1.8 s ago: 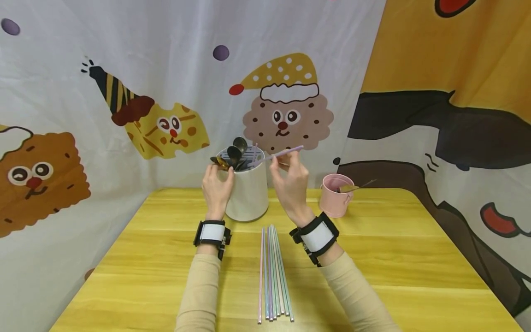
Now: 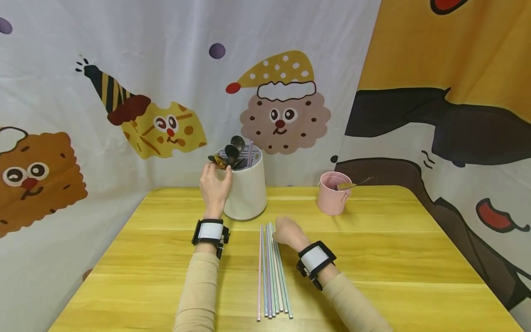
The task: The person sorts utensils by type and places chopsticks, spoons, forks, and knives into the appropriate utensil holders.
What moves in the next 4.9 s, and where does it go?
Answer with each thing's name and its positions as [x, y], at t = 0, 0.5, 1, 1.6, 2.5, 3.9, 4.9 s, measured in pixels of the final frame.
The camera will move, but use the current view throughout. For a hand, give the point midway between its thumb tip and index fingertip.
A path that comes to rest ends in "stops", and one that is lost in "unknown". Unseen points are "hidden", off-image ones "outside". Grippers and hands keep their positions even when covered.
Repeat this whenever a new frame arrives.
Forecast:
pale green chopstick: [281, 270] [281, 270] [281, 269] [282, 244] [285, 167] [262, 140] [254, 150]
right hand: [281, 238] [280, 248] [281, 249] [284, 225] [292, 168] [268, 137] [263, 172]

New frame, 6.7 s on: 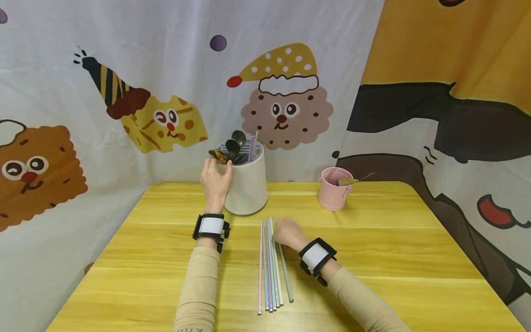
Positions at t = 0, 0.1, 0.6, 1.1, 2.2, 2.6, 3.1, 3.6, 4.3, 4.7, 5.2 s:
pale green chopstick: [283, 259] [283, 257] [282, 236] [277, 206] [289, 143] [283, 141] [269, 140] [242, 141] stops
right hand: [280, 241] [281, 238] [283, 220] [281, 191] [298, 142] [290, 141] [274, 140] [273, 151] [273, 194] [279, 224] [279, 241]

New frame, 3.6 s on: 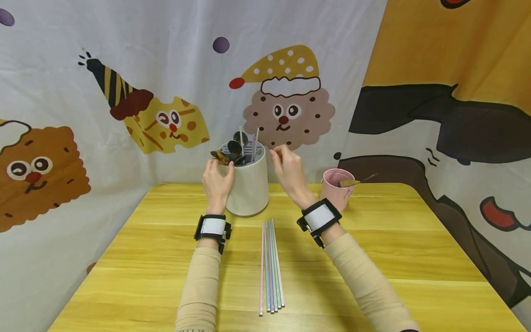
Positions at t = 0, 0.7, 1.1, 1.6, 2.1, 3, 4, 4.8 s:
pinkish white chopstick: [278, 262] [278, 262] [278, 262] [278, 262] [279, 261] [282, 240] [289, 170] [289, 150]
right hand: [275, 153] [275, 195] [280, 225] [281, 242] [280, 243] [281, 224] [296, 169] [296, 148]

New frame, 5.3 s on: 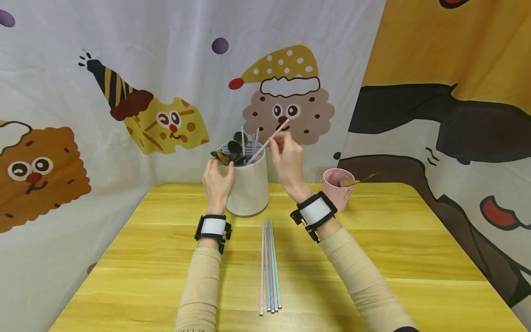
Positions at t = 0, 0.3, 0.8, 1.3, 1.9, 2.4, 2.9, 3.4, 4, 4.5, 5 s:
pinkish white chopstick: [269, 141] [255, 144] stops
pale green chopstick: [275, 265] [275, 265] [275, 265] [275, 265] [275, 265] [276, 264] [278, 261] [274, 239] [278, 187] [287, 168] [291, 155]
right hand: [275, 138] [274, 148] [273, 179] [273, 203] [277, 244] [277, 249] [278, 247] [275, 223] [283, 182] [292, 167] [296, 154]

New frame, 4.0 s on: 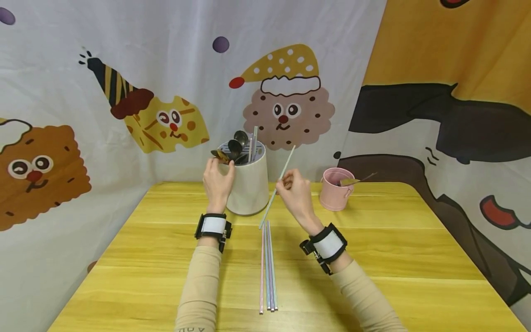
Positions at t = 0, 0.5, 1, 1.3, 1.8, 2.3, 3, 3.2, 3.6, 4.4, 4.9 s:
pale green chopstick: [278, 186] [287, 167] [291, 154] [280, 146] [255, 143] [255, 143] hidden hidden hidden hidden hidden
right hand: [284, 181] [293, 166] [296, 153] [284, 145] [273, 144] [276, 165] [272, 212] [274, 231] [275, 248] [274, 248] [273, 244]

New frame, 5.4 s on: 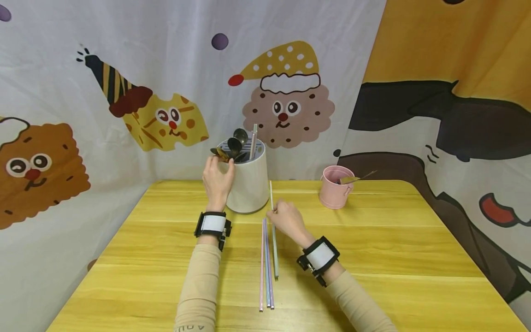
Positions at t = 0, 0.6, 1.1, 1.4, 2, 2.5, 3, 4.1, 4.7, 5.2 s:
pale green chopstick: [274, 230] [277, 189] [294, 165] [298, 159] [286, 151] [276, 142] [271, 140] [254, 142] stops
right hand: [275, 214] [283, 185] [298, 166] [303, 159] [289, 150] [277, 143] [271, 143] [269, 168] [271, 193] [272, 218]

